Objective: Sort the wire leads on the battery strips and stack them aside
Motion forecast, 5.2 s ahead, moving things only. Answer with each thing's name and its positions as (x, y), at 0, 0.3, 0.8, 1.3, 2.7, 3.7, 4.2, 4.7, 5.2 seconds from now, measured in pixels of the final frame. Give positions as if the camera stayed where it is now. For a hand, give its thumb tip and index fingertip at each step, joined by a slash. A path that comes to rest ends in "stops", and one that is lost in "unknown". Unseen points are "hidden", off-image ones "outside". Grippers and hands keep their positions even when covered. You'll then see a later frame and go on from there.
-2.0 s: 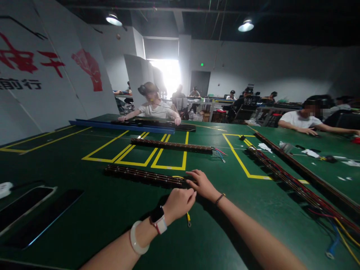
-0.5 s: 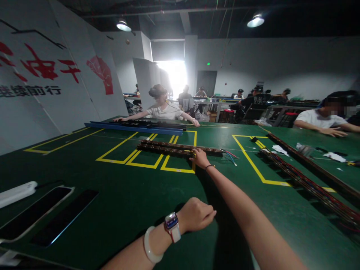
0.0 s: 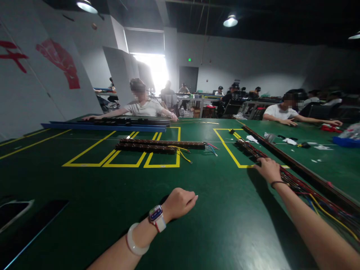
dark battery strip with yellow and blue leads: (259, 157) (261, 158) (259, 156) (188, 160) (139, 177) stops
left hand: (196, 198)/(190, 204) (197, 198)/(191, 205) (197, 199)/(191, 205) (200, 209)/(192, 214) (194, 197)/(190, 206) (187, 185)/(192, 190) (185, 181)/(191, 188) (187, 182)/(189, 191) (185, 185)/(190, 192)
right hand: (254, 165)/(257, 161) (270, 170)/(281, 171) (274, 167)/(279, 171) (209, 171)/(214, 170) (186, 193)/(186, 185) (188, 187)/(186, 188) (186, 196)/(181, 187) (192, 189)/(199, 191) (192, 179)/(195, 178)

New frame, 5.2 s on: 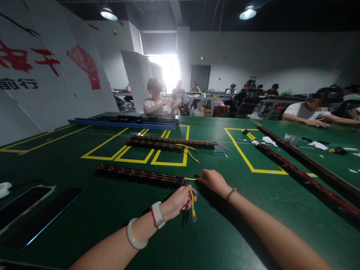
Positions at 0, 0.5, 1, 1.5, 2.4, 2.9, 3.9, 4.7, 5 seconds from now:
left hand: (191, 185)/(195, 194) (191, 183)/(196, 189) (193, 186)/(197, 191) (195, 190)/(198, 196) (195, 188)/(192, 197) (188, 186)/(184, 190) (197, 197)/(201, 194) (193, 191)/(190, 196) (195, 191)/(198, 191)
right hand: (199, 179)/(203, 179) (197, 193)/(192, 196) (191, 176)/(188, 175) (168, 176)/(170, 177) (202, 182)/(201, 180) (201, 182)/(200, 182) (201, 182)/(200, 182) (192, 193)/(193, 189) (195, 189)/(195, 187)

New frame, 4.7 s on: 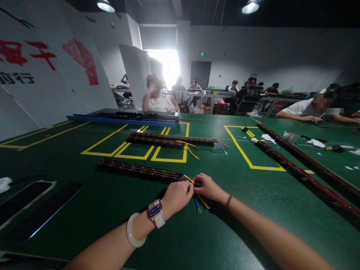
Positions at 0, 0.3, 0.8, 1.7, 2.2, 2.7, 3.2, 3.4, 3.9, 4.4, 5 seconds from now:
left hand: (193, 186)/(190, 191) (195, 187)/(197, 186) (195, 180)/(198, 189) (194, 182)/(198, 191) (193, 184)/(195, 191) (193, 182)/(195, 190) (192, 180)/(196, 190) (191, 180)/(198, 189) (194, 185)/(199, 191) (194, 185)/(199, 190) (190, 188)/(187, 200)
right hand: (192, 189)/(193, 185) (194, 185)/(195, 182) (195, 189)/(193, 187) (202, 178)/(205, 178) (200, 177)/(204, 178) (200, 192)/(194, 188) (198, 189)/(193, 188) (194, 175)/(191, 175) (166, 175)/(165, 174) (171, 175)/(169, 170) (198, 178)/(197, 179)

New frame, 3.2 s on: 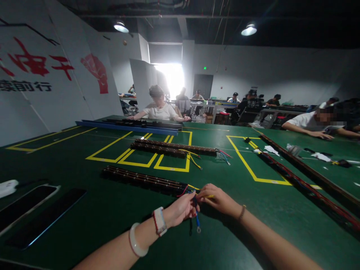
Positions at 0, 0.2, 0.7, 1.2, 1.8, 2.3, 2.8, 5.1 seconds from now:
dark battery strip with yellow and blue leads: (146, 181) (145, 180) (143, 180) (142, 180) (145, 181) (144, 179) (144, 180) (162, 156)
left hand: (195, 191)/(199, 201) (194, 191)/(201, 200) (197, 196)/(202, 202) (197, 195)/(202, 202) (193, 199)/(190, 211) (185, 183)/(183, 183) (192, 190)/(192, 186) unknown
right hand: (202, 200)/(197, 199) (198, 185)/(194, 185) (170, 184)/(168, 183) (175, 185)/(172, 179) (201, 189)/(200, 189) (201, 189)/(200, 189) (201, 189)/(200, 190) outside

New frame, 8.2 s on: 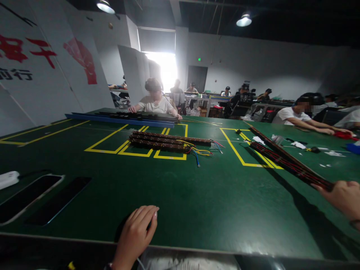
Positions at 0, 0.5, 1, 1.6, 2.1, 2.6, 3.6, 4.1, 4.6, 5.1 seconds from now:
red-wired battery strip with black box: hidden (228, 151) (156, 163) (155, 163) (154, 161) stops
left hand: (155, 216)/(161, 212) (156, 216)/(161, 212) (163, 209)/(168, 204) (200, 188)/(196, 188) (203, 185)/(200, 186) (204, 180)/(204, 188) (199, 179)/(200, 186) (199, 179)/(200, 184) (199, 178)/(203, 185) (200, 178)/(204, 186)

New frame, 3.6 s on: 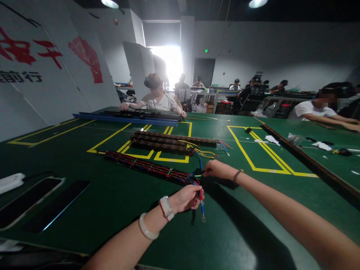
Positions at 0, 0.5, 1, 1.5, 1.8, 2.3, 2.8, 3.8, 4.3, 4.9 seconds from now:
left hand: (202, 187)/(202, 195) (201, 186)/(202, 193) (201, 185)/(205, 194) (203, 186)/(207, 195) (202, 186)/(207, 194) (203, 186)/(199, 198) (204, 186)/(201, 196) (206, 190)/(207, 195) (208, 192)/(209, 196) (204, 189)/(205, 196)
right hand: (204, 175)/(206, 176) (202, 175)/(204, 172) (204, 178)/(202, 181) (183, 171)/(183, 173) (197, 166)/(195, 170) (206, 178)/(203, 175) (199, 176)/(197, 161) (212, 184)/(211, 179) (208, 191)/(210, 190) (212, 177)/(211, 179)

